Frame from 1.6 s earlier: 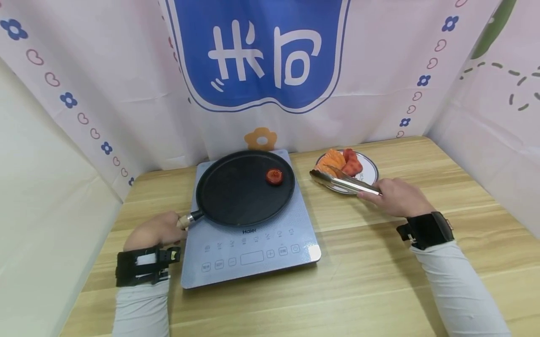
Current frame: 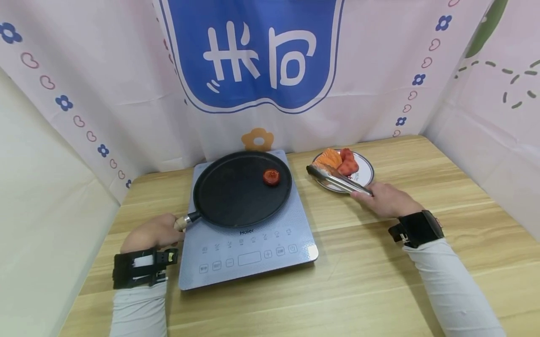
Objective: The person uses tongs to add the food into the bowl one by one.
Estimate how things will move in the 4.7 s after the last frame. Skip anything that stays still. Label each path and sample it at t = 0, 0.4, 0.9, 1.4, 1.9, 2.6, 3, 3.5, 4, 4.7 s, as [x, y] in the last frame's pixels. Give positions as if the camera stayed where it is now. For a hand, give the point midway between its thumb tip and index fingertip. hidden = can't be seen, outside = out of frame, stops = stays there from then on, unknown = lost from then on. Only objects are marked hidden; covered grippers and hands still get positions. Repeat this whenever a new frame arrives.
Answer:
orange salmon slice: [321, 168] [321, 167] [321, 167] [324, 162] [324, 159] [322, 158] [321, 159] [318, 158] [316, 159] [312, 161]

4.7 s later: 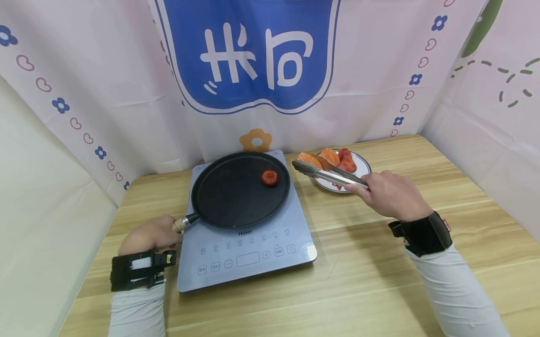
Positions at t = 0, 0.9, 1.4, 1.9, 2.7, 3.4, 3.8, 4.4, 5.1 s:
metal tongs: [334, 175] [328, 176] [325, 177] [322, 180] [311, 181] [303, 186] [301, 189] [297, 192] [295, 198]
orange salmon slice: [310, 161] [302, 163] [298, 165] [294, 168] [282, 170] [273, 175] [270, 178] [267, 182] [264, 190]
right hand: [349, 194] [347, 197] [344, 199] [341, 201] [330, 199] [322, 204] [318, 205] [315, 207] [310, 211]

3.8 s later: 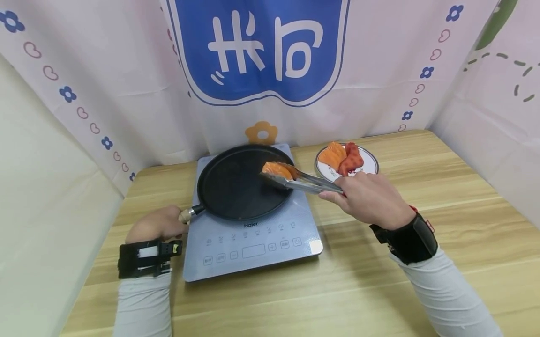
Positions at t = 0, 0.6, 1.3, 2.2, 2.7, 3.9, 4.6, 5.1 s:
metal tongs: [308, 183] [305, 186] [302, 191] stops
orange salmon slice: [278, 171] [274, 176] [271, 183] [269, 188] stops
right hand: [326, 199] [323, 201] [317, 205] [316, 208] [315, 208] [316, 203] [318, 208] [320, 208]

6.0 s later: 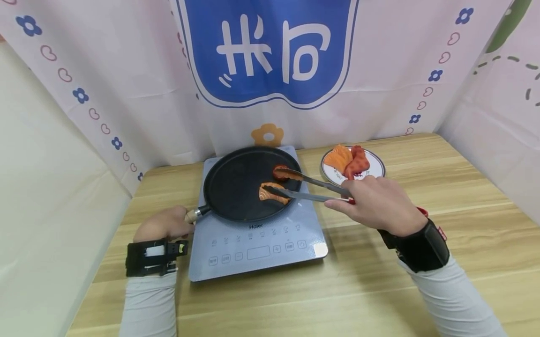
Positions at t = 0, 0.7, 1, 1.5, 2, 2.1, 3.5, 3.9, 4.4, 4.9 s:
metal tongs: [312, 189] [319, 186] [321, 185] [323, 183] [326, 180] [327, 180] [345, 173] [347, 172] [349, 171] [353, 170]
right hand: [330, 204] [337, 201] [338, 200] [339, 198] [341, 196] [342, 195] [355, 190] [356, 189] [362, 190] [365, 189]

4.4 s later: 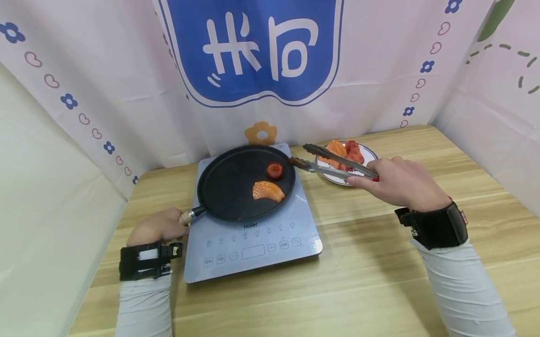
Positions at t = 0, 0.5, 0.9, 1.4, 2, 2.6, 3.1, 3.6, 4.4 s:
metal tongs: [341, 168] [344, 166] [345, 167] [344, 167] [346, 167] [348, 166] [349, 166] stops

